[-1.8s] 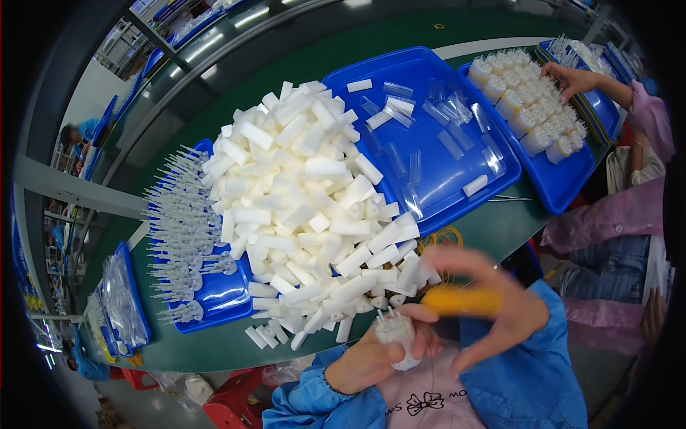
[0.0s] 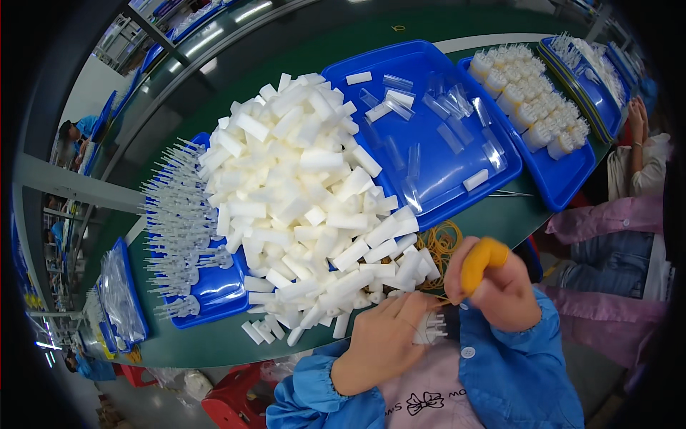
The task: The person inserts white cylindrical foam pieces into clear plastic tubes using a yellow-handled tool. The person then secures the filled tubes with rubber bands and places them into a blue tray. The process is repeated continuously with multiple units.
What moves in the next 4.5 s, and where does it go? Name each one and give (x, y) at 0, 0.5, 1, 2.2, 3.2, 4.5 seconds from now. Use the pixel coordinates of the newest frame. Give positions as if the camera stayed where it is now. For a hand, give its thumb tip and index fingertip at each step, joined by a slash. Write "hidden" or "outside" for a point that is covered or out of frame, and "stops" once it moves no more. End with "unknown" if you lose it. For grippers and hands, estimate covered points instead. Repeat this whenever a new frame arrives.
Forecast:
white foam and clear tube bundle: (427, 326) (352, 325) (402, 315) (398, 307) (410, 312) (411, 310)
yellow rubber band: (438, 304) (423, 285) hidden (392, 321) (409, 325) (410, 318)
metal tweezers: (508, 194) (508, 194) (508, 194) (532, 252) (489, 230) (472, 226)
left hand: (434, 328)/(430, 302) (375, 360)/(371, 308) (398, 312)/(377, 254) (426, 335)/(402, 269) (422, 332)/(426, 281) (390, 295)/(426, 277)
right hand: (468, 328)/(461, 305) (456, 346)/(449, 335) (415, 336)/(397, 293) (517, 266)/(510, 254) (471, 253)/(464, 236) (458, 250)/(453, 243)

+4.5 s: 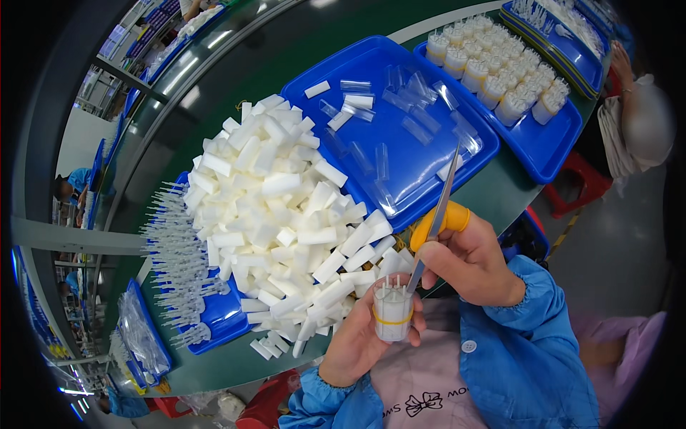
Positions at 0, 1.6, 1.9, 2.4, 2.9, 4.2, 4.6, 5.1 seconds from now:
white foam and clear tube bundle: (392, 312) (391, 318) (396, 317) (398, 306) (407, 308) (414, 304) (417, 311) (412, 311)
yellow rubber band: (392, 321) (392, 319) (398, 319) (399, 309) (406, 308) (411, 305) stops
metal tweezers: (434, 223) (492, 199) (501, 194) (495, 191) stops
left hand: (365, 302)/(407, 277) (352, 297)/(415, 285) (369, 308)/(418, 281) (373, 303)/(416, 279) (389, 316)/(414, 281) (390, 315)/(414, 271) (391, 316)/(417, 275) (384, 313)/(412, 273)
right hand: (424, 249)/(417, 243) (472, 224)/(467, 215) (517, 196)/(515, 185) (426, 337)/(421, 276) (419, 345)/(403, 281) (413, 340)/(402, 276) (415, 349)/(407, 281) (413, 347)/(404, 280)

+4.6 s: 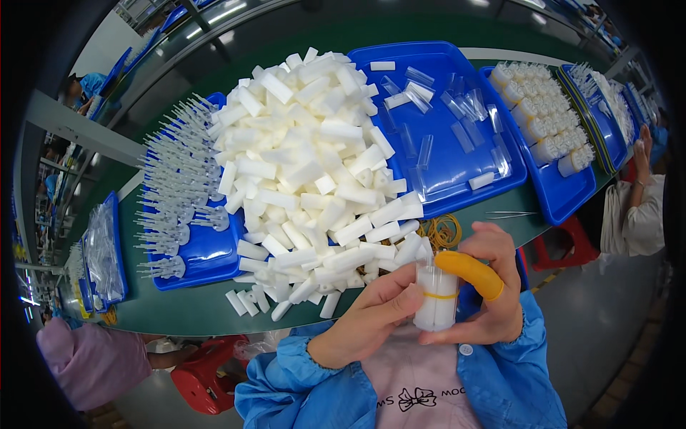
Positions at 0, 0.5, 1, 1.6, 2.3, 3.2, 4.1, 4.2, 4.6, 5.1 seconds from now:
white foam and clear tube bundle: (435, 296) (431, 295) (426, 293) (558, 187) (564, 167) stops
white pronged plastic holder: hidden hidden hidden hidden hidden (362, 331) (402, 322) (398, 318) (359, 299) (347, 296)
white foam piece: (481, 180) (481, 180) (481, 180) (481, 180) (480, 182) (455, 265) (418, 325) (414, 312) (368, 289) (357, 288)
white foam piece: (419, 91) (419, 91) (419, 91) (419, 91) (419, 91) (419, 91) (419, 91) (419, 91) (419, 96) (443, 94)
left hand: (420, 292)/(436, 264) (414, 288)/(432, 261) (425, 299)/(421, 255) (322, 304)/(304, 274) (187, 242)/(176, 227) (352, 348)/(338, 332) (391, 337)/(393, 320) (386, 335)/(385, 319) (353, 320)/(341, 303) (337, 315)/(332, 300)
right hand: (424, 335)/(442, 261) (422, 333)/(438, 260) (423, 339)/(433, 260) (560, 203)/(574, 177) (490, 190)/(485, 166) (471, 253)/(466, 234) (437, 308)/(429, 295) (444, 282)/(433, 264) (427, 100)/(423, 90) (458, 101)/(448, 92)

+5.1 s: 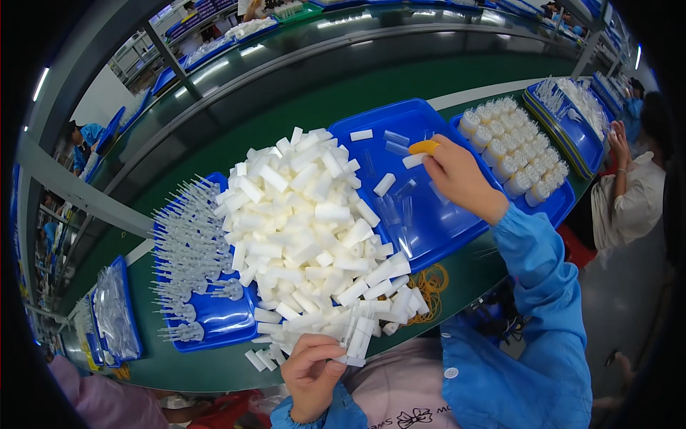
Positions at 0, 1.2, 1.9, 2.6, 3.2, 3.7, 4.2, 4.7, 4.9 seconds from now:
white pronged plastic holder: (353, 345) (399, 351) (402, 354) (362, 346) (385, 347) (385, 343) (370, 336) (354, 340) (357, 349)
white foam piece: (360, 338) (411, 348) hidden hidden hidden hidden hidden hidden hidden
white foam piece: (415, 160) (421, 316) (412, 348) hidden hidden hidden hidden hidden hidden
white foam piece: (384, 184) (384, 184) (384, 184) (390, 233) (395, 280) (393, 317) (372, 329) hidden hidden
white foam piece: (361, 135) (361, 135) (361, 135) (361, 135) (361, 135) (361, 135) (361, 135) (376, 128) (427, 226)
left hand: (346, 362)/(341, 350) (384, 376)/(399, 369) (393, 369)/(380, 348) (361, 364)/(349, 347) (376, 368)/(375, 363) (377, 364)/(377, 362) (365, 354)/(355, 339) (342, 354)/(338, 346) (348, 364)/(348, 356)
right hand: (429, 163)/(419, 156) (419, 297)/(423, 299) (416, 339)/(408, 322) (392, 184)/(381, 179) (407, 280)/(385, 254) (406, 302)/(389, 293) (382, 171)/(371, 157) (386, 126)/(383, 119) (441, 209)/(423, 208)

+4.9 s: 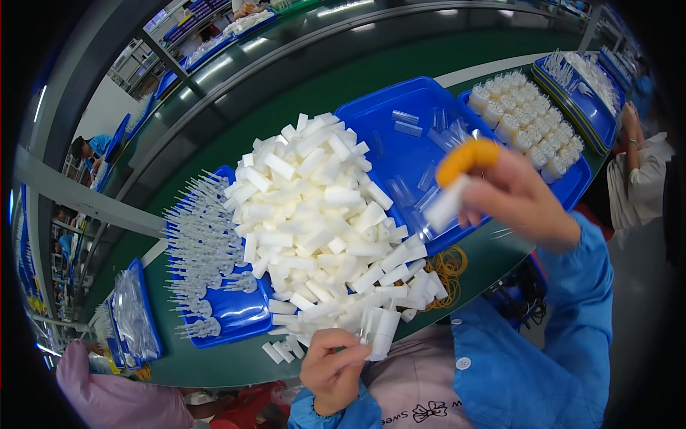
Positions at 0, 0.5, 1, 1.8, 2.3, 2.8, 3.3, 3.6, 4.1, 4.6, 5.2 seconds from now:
white pronged plastic holder: (376, 337) (416, 340) (417, 336) (393, 334) (356, 341) (368, 340) (420, 342) (422, 342) (425, 332) (431, 334) (417, 330)
white foam piece: (447, 204) (439, 287) (430, 331) (406, 328) hidden hidden hidden hidden hidden hidden hidden
white foam piece: hidden hidden hidden hidden hidden (437, 275) (444, 289) (447, 301) (436, 335) hidden hidden
left hand: (367, 353)/(366, 344) (393, 368)/(415, 360) (405, 361)/(413, 354) (378, 352)/(374, 342) (344, 356)/(335, 349) (355, 356)/(347, 352) (402, 374)/(419, 365) (404, 376)/(424, 368) (409, 359)/(403, 345) (416, 334)/(423, 304) (403, 333)/(417, 308)
right hand: (461, 185)/(441, 184) (446, 268)/(436, 265) (430, 322)/(427, 306) (440, 258)/(435, 246) (441, 290)/(440, 283) (449, 276)/(442, 268) (450, 275)/(439, 271) (449, 290)/(442, 286) (447, 334)/(443, 322) (439, 328)/(425, 302) (428, 345)/(406, 326)

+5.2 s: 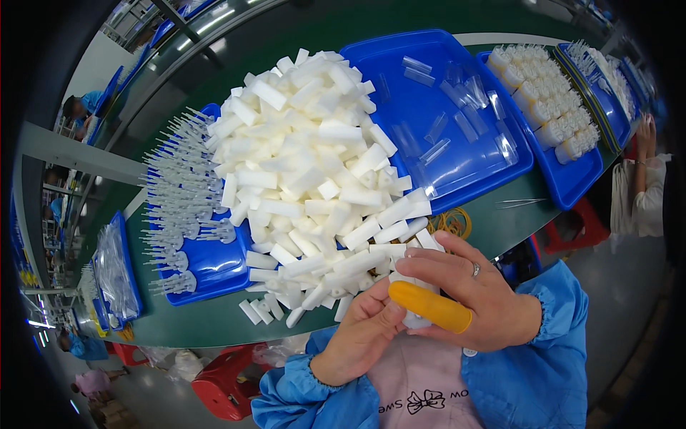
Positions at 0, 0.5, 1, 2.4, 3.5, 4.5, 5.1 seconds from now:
white pronged plastic holder: (414, 300) (403, 292) (386, 284) (400, 304) (401, 281) (408, 284) (397, 288)
left hand: (398, 303)/(414, 274) (385, 301)/(393, 259) (367, 307)/(376, 264) (407, 328)/(398, 304) (394, 325)/(365, 271) (394, 322)/(376, 279) (382, 321)/(361, 279)
right hand: (426, 321)/(404, 296) (456, 231)/(439, 193) (455, 170)/(447, 146) (452, 275)/(451, 253) (453, 262)/(454, 234) (442, 301)/(445, 263) (461, 145)/(446, 128)

